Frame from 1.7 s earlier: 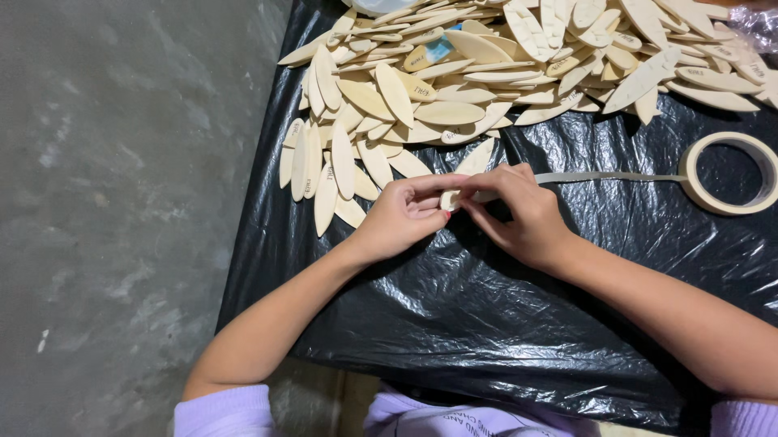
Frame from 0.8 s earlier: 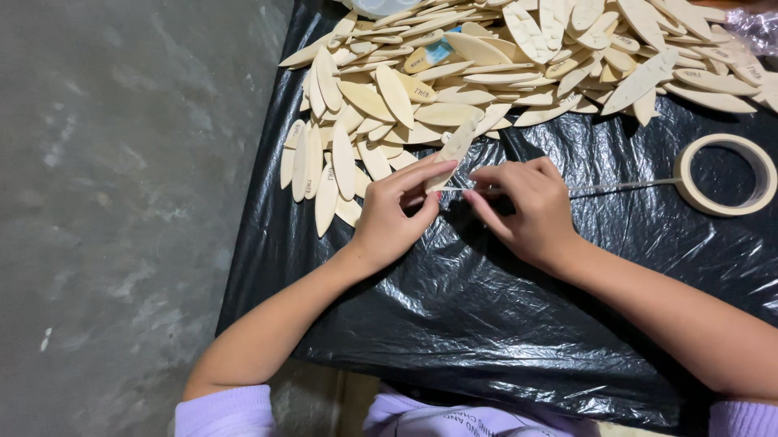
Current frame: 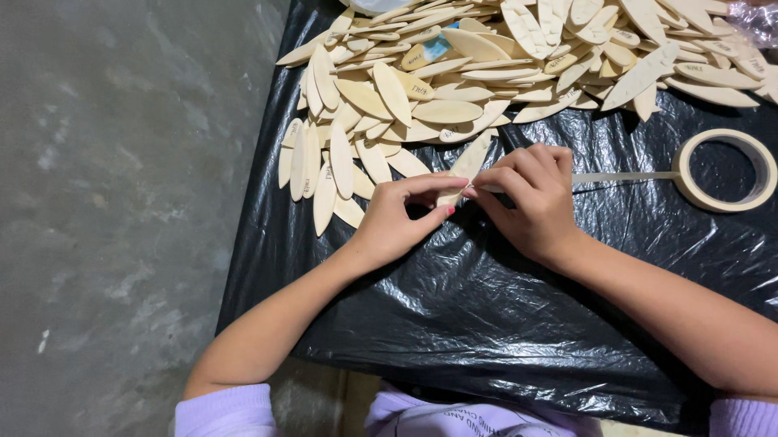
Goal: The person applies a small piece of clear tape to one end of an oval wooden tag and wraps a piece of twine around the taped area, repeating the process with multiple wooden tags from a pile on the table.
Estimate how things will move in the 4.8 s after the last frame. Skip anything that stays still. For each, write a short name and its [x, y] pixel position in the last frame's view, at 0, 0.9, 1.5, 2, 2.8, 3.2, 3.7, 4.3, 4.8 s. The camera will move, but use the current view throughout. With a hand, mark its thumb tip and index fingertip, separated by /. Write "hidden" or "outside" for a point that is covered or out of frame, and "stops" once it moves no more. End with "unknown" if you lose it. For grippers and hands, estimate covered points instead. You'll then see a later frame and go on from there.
roll of masking tape: [726, 171] [726, 171] [710, 173] [703, 174] [703, 174] [700, 175] [685, 176] stops
oval wooden tag: [466, 170] [466, 173] [446, 161] [451, 182] [454, 186] [448, 190] [438, 184] [443, 189] [442, 190]
left hand: [454, 207]/[465, 179] [456, 214]/[464, 183] [433, 188]/[450, 163] [448, 200]/[460, 169] [451, 202]/[465, 170] [448, 196]/[461, 179] [431, 190]/[454, 161] [435, 195]/[458, 167] [435, 195]/[458, 167]

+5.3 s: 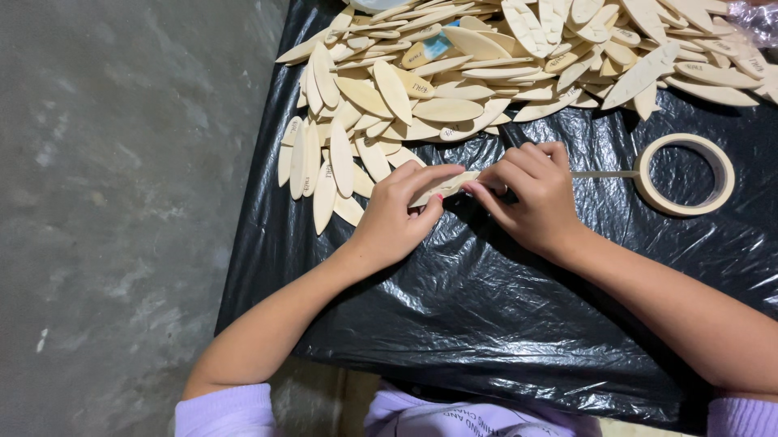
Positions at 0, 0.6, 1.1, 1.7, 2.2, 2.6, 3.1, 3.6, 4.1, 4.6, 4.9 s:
roll of masking tape: [684, 175] [678, 175] [678, 175] [673, 175] [670, 176] [660, 179] stops
oval wooden tag: [442, 188] [438, 198] [438, 199] [433, 204] [430, 215] [428, 218] [397, 169] [514, 25] [576, 9] stops
left hand: [435, 194]/[459, 166] [448, 201]/[445, 184] [448, 198]/[461, 180] [453, 203]/[456, 189] [455, 216]/[454, 207] [459, 218]/[455, 213] [422, 157]/[418, 158] outside [469, 64]/[483, 38] [408, 150]/[414, 139] [398, 142]/[410, 115]
right hand: [468, 178]/[483, 183] [465, 192]/[478, 198] [465, 191]/[477, 196] [464, 198]/[477, 199] [459, 210]/[467, 210] [455, 224]/[458, 220] [455, 233]/[454, 212] [438, 224]/[444, 227] [453, 226]/[468, 222] [457, 208]/[441, 193] [458, 208]/[447, 193]

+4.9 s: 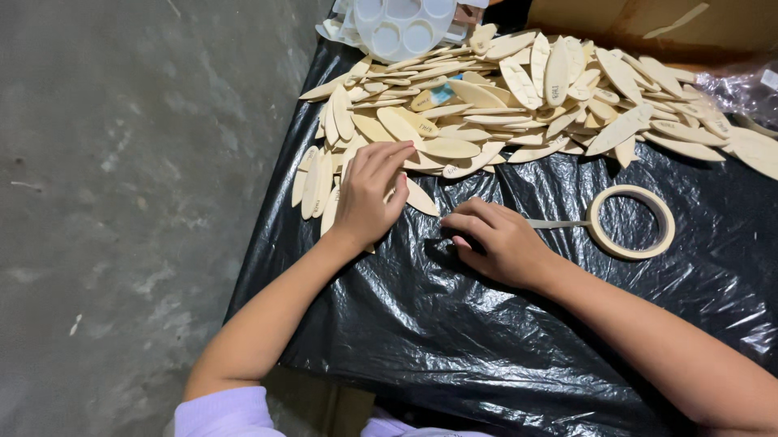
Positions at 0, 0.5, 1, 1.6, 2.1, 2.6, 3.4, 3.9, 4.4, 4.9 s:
oval wooden tag: [419, 161] [419, 162] [445, 168] [465, 191] [450, 196] [441, 188] [452, 203] [456, 210] [458, 208] [462, 205]
left hand: [402, 175]/[413, 152] [412, 180]/[420, 163] [419, 184]/[403, 172] [452, 222]/[459, 189] [455, 220]/[451, 206] [441, 208]/[445, 199] [441, 224]/[463, 197] [428, 236]/[451, 210] [434, 240]/[460, 204] [443, 238]/[471, 199]
right hand: [453, 236]/[443, 221] [453, 235]/[442, 220] [468, 213]/[469, 190] [472, 204]/[455, 194] [466, 219]/[462, 171] [469, 207]/[469, 201] [463, 217]/[471, 219] [458, 225]/[468, 223] [456, 229]/[467, 228] [460, 222]/[472, 222]

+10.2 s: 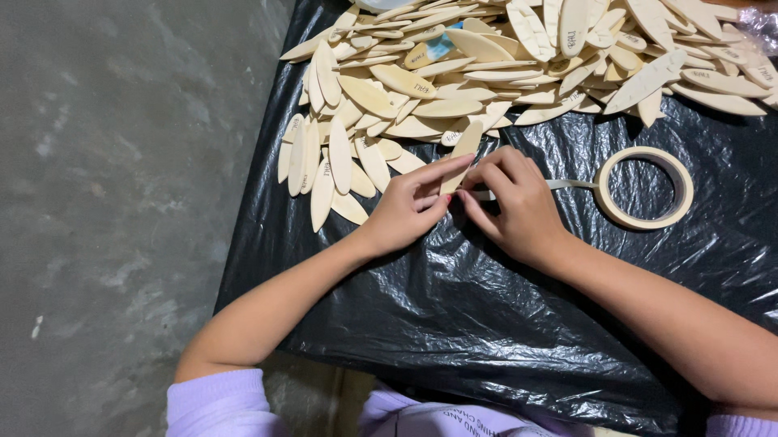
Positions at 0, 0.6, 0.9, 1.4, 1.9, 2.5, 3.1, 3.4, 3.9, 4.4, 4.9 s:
roll of masking tape: [643, 188] [643, 188] [643, 188] [639, 187] [639, 187] [639, 187] [636, 188] [635, 188] [625, 189] stops
oval wooden tag: [461, 159] [455, 155] [459, 161] [463, 165] [463, 168] [464, 171] [464, 173] [455, 167] [454, 175] stops
right hand: [462, 189]/[468, 184] [465, 183]/[489, 181] [465, 179]/[476, 175] [467, 181]/[474, 176] [466, 181]/[473, 176] [467, 181]/[474, 177] [467, 184]/[474, 184] [470, 179]/[475, 169] [473, 176]/[486, 174] stops

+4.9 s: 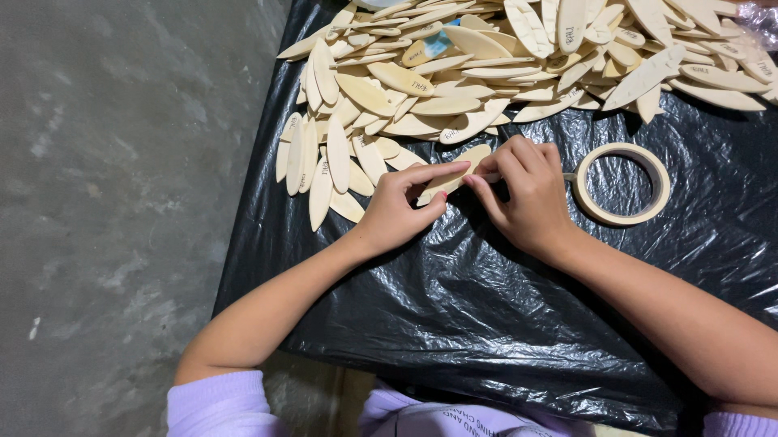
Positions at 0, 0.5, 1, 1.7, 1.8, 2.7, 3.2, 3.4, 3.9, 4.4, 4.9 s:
roll of masking tape: [621, 183] [621, 183] [618, 185] [606, 185] [607, 185] [607, 185] [607, 185] [606, 186] [595, 186] [585, 183] [583, 181]
oval wooden tag: [453, 175] [454, 176] [448, 180] [443, 183] [444, 183] [443, 185] [442, 188] [437, 196] [430, 187] [435, 188] [436, 189]
right hand: [469, 173]/[483, 174] [467, 173]/[481, 174] [465, 177]/[477, 177] [473, 170]/[481, 168] [473, 170]/[480, 168] [470, 171]/[479, 170] [466, 177]/[483, 159] [460, 189]/[472, 176] [467, 179]/[472, 172] [469, 174]/[473, 175] [471, 169]/[475, 170]

